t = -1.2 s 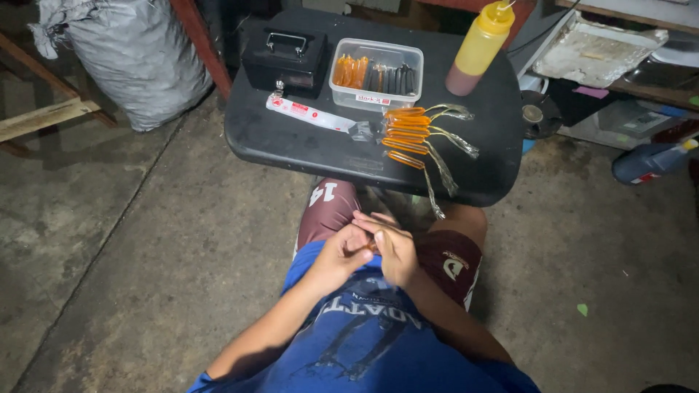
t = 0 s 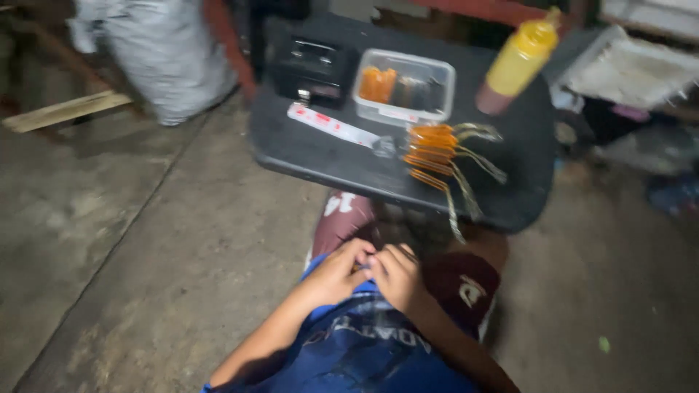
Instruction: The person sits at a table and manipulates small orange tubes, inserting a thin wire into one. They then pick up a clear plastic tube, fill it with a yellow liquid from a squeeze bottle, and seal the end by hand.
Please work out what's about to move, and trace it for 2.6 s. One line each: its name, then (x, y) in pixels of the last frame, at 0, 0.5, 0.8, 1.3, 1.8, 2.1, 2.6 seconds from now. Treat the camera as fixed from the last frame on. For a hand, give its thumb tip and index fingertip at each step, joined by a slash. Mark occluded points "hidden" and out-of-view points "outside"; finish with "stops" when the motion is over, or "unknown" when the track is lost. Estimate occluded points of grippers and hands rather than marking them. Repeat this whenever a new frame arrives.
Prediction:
left hand: (371, 273)/(372, 248) (373, 279)/(372, 257) (367, 269)/(371, 268) (370, 266)/(378, 264) (371, 270)/(379, 264) (373, 287)/(372, 264) (373, 285)/(366, 268)
right hand: (371, 260)/(376, 266) (377, 260)/(378, 275) (383, 256)/(386, 261) (389, 256)/(389, 259) (385, 257)/(386, 261) (378, 263)/(379, 270) (379, 266)/(379, 277)

